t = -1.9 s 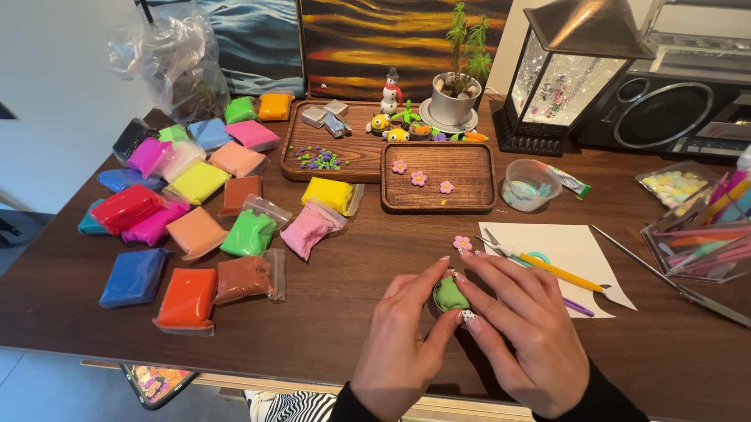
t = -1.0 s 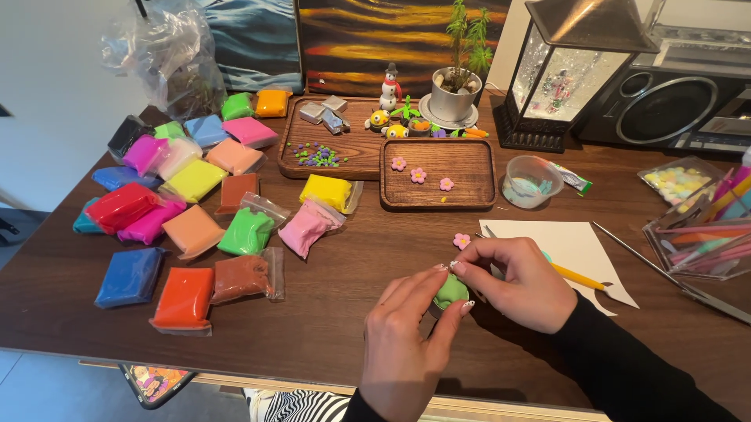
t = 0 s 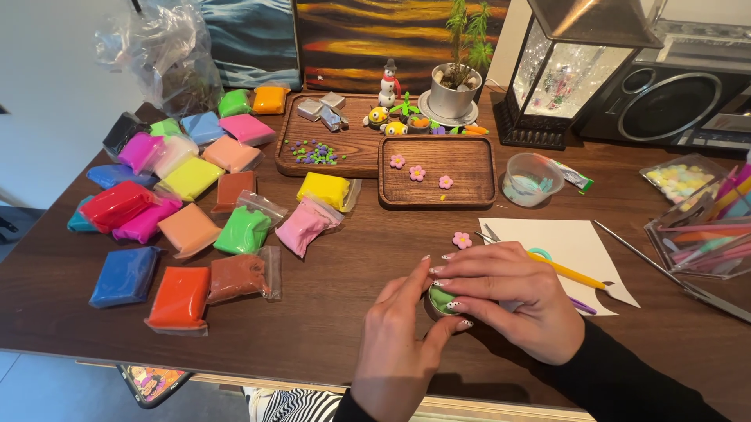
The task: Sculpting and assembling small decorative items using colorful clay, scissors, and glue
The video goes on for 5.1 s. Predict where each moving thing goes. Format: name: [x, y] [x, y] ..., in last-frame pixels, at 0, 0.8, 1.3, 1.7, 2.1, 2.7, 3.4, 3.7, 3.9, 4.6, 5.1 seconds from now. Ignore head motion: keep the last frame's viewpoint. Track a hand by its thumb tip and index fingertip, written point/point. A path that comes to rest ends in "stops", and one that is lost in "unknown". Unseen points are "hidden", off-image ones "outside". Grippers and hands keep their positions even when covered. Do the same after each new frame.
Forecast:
small metal cup filled with green clay: [444, 300] [441, 303] [448, 295] [446, 288] [453, 284] [459, 274] [433, 284] [432, 288] [431, 286] [439, 290] [442, 295]
yellow sculpting tool with white tips: [566, 271] [566, 271] [566, 271] [566, 271] [566, 271] [566, 271] [567, 274] [566, 276] [571, 265] [580, 244] [531, 224]
left hand: [464, 317]/[426, 259] [448, 320]/[433, 258] [457, 309]/[430, 268] [454, 306]/[434, 265] [463, 308]/[440, 246] [465, 304]/[438, 233] [458, 304]/[434, 246] [450, 312]/[435, 245] [450, 307]/[432, 248] [449, 306]/[459, 263] [444, 310]/[461, 274]
right hand: [456, 303]/[440, 289] [450, 311]/[431, 291] [470, 302]/[442, 270] [456, 297]/[439, 270] [463, 294]/[450, 262] [479, 283]/[466, 245] [567, 287]/[584, 288] [575, 286]/[582, 278] [581, 271]/[572, 253] [588, 233]/[556, 217] [526, 226]/[517, 217]

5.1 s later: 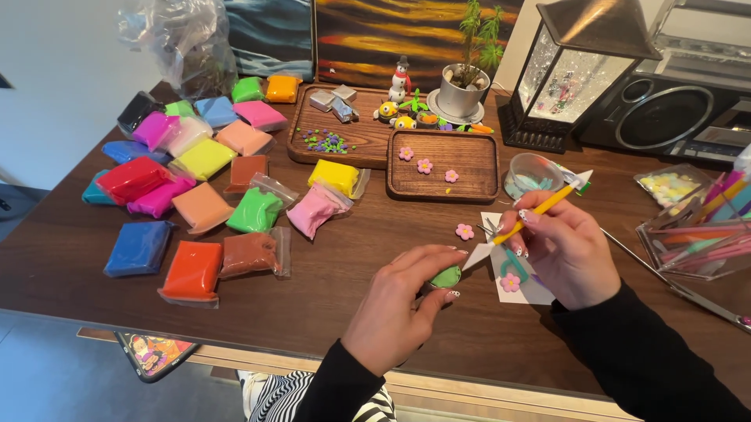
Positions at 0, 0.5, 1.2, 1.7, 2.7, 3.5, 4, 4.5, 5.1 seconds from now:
yellow sculpting tool with white tips: [534, 213] [516, 216] [513, 200] [510, 203] [503, 217] [503, 252] [499, 268] [523, 258] [519, 281]
left hand: [447, 292]/[466, 258] [450, 293]/[467, 256] [449, 297]/[465, 244] [467, 295]/[448, 241] [469, 292]/[462, 242] [459, 280]/[466, 259] [451, 285]/[449, 238] [468, 290]/[448, 239] [457, 308]/[434, 241]
right hand: [527, 218]/[519, 209] [510, 216]/[507, 212] [495, 211]/[493, 210] [507, 193]/[507, 206] [495, 201]/[493, 214] [467, 286]/[471, 266] [466, 288]/[455, 285] [483, 265]/[461, 238] [483, 290]/[461, 242]

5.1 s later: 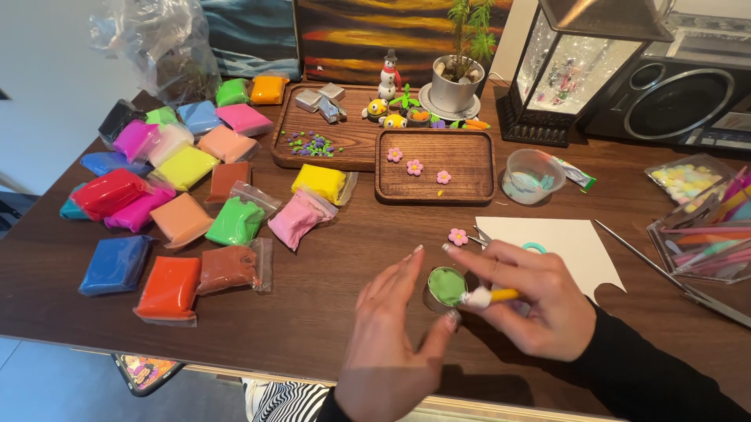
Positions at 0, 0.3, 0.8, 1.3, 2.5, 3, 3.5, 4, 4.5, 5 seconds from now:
small metal cup filled with green clay: [446, 288] [444, 285] [446, 288] [449, 296] [451, 299] stops
yellow sculpting tool with white tips: [510, 294] [487, 320] [608, 251] [553, 314] [571, 307] [582, 295] [559, 281] [565, 270] stops
left hand: [447, 321]/[422, 250] [446, 312]/[437, 262] [476, 334]/[462, 242] [455, 313]/[473, 271] [455, 314]/[473, 275] [458, 314]/[474, 275] stops
right hand: [473, 304]/[449, 251] [457, 313]/[431, 273] [615, 224]/[522, 255] [494, 300]/[489, 307] [501, 288]/[503, 309] [515, 285]/[516, 304] [509, 281]/[515, 298] [511, 275]/[513, 290] [512, 279]/[517, 295] [512, 280]/[518, 295]

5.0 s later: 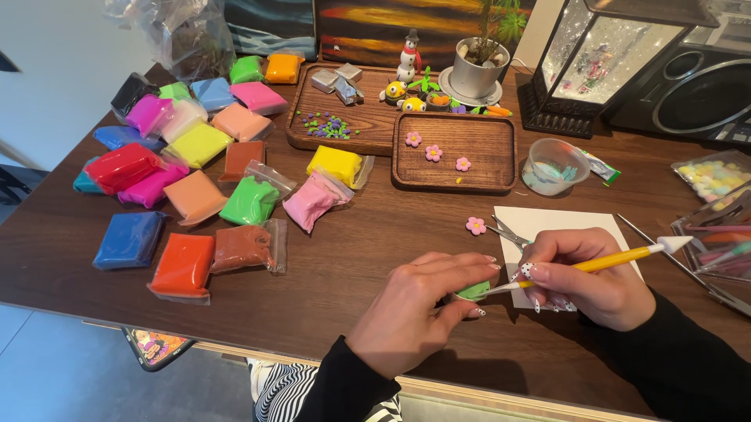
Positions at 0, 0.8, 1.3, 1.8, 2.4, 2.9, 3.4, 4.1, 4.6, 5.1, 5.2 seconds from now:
yellow sculpting tool with white tips: [589, 265] [594, 271] [585, 261] [590, 257] [583, 256] [591, 248] [578, 246] [582, 252] [590, 239] stops
left hand: [475, 304]/[497, 269] [476, 303]/[497, 269] [477, 308]/[500, 273] [496, 320]/[484, 246] [482, 310]/[493, 266] [479, 313]/[497, 271] [483, 309]/[497, 265] [484, 306]/[503, 277] [478, 301]/[507, 274] [484, 302]/[503, 271] [483, 305]/[503, 271]
right hand: [532, 271]/[537, 287] [536, 273]/[540, 290] [528, 273]/[542, 291] [545, 267]/[551, 281] [536, 274]/[542, 287] [547, 265]/[561, 278] [541, 264]/[551, 276] [539, 270]/[552, 285] [549, 256]/[561, 271] stops

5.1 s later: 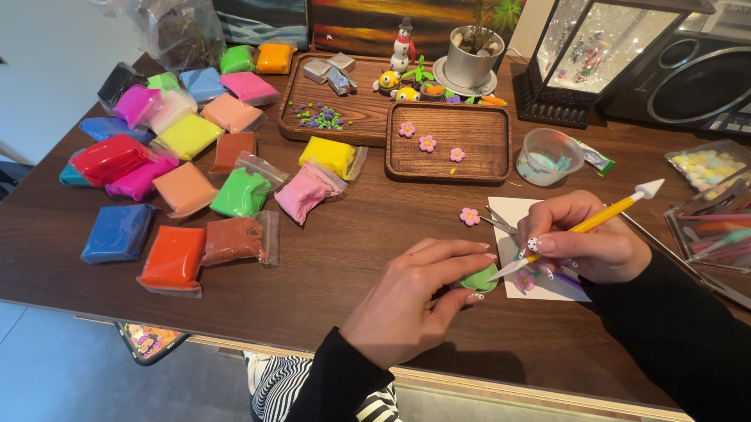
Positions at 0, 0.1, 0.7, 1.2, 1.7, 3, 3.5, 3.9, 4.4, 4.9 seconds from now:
small metal cup filled with green clay: [479, 278] [478, 279] [478, 281] [476, 279] [475, 274] [464, 265] [463, 271] [465, 271] [466, 272] [463, 267]
yellow sculpting tool with white tips: [580, 227] [579, 229] [573, 235] [577, 237] [588, 248] [573, 215] [534, 206] [529, 207] [527, 211] [545, 203]
left hand: [475, 292]/[494, 261] [474, 295]/[495, 260] [478, 297]/[494, 265] [471, 298]/[495, 255] [491, 298]/[490, 243] [479, 281]/[471, 242] [479, 285]/[483, 249] [480, 285]/[485, 250] [477, 288]/[486, 249] [475, 287]/[475, 224]
right hand: [539, 248]/[550, 260] [540, 251]/[549, 261] [535, 256]/[550, 266] [534, 260]/[547, 273] [533, 268]/[542, 281] [538, 235]/[524, 224] [515, 220]/[510, 237] [506, 223]/[510, 240] [502, 230]/[504, 246] [517, 220]/[522, 232]

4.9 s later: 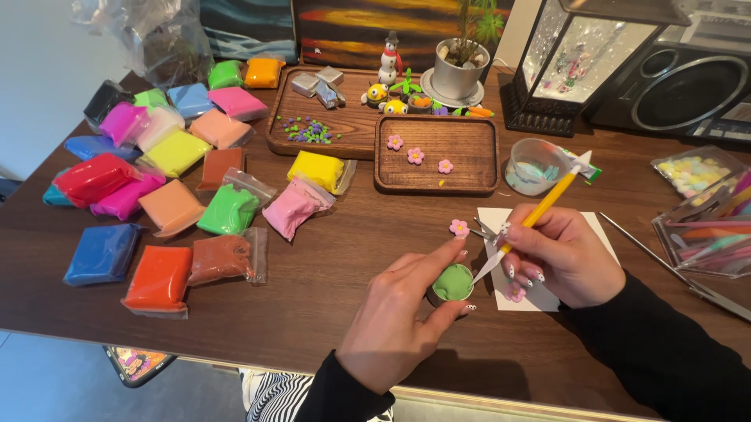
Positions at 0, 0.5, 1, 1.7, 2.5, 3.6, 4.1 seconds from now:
yellow sculpting tool with white tips: [534, 217] [540, 208] [595, 271] [526, 215] [530, 213] [592, 254] [609, 253]
left hand: [465, 305]/[464, 241] [459, 301]/[456, 270] [462, 304]/[455, 263] [456, 304]/[459, 269] [457, 303]/[459, 274] [454, 301]/[449, 274] [464, 299]/[451, 265]
right hand: [506, 234]/[512, 246] [513, 219]/[509, 234] [523, 267]/[515, 268] [492, 234]/[501, 247] [497, 228]/[508, 245] [594, 255]/[603, 229] [465, 324]/[460, 265]

